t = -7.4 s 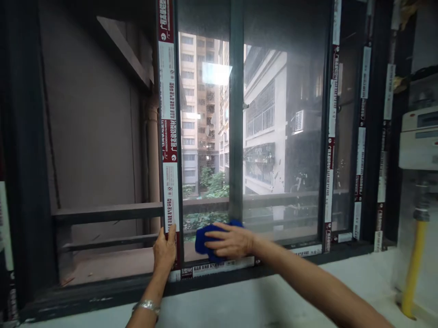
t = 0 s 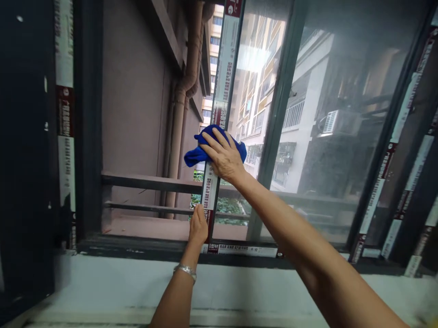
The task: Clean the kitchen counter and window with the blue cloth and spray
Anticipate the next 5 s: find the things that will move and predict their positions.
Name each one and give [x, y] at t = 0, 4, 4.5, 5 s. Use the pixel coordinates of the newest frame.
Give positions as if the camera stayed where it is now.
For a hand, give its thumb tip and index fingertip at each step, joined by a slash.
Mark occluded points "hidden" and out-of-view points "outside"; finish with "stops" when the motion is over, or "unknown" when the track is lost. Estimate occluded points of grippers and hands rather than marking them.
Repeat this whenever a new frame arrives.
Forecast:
blue cloth: [214, 146] [219, 249] [232, 240] [299, 221]
left hand: [203, 205]/[202, 204] [202, 175]/[208, 182] stops
right hand: [212, 158]/[200, 147] [221, 261]/[222, 251] [232, 241]/[228, 240] [296, 232]/[303, 213]

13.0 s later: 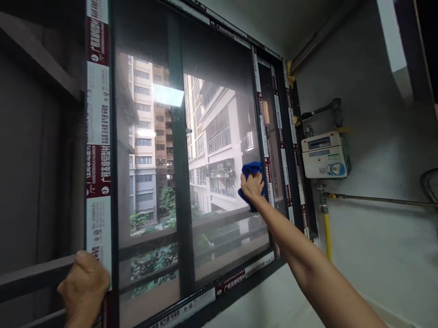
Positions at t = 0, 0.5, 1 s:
blue cloth: [253, 183] [175, 173] [161, 201]
right hand: [242, 176]/[248, 171] [157, 185]/[155, 170] [160, 216]/[144, 203]

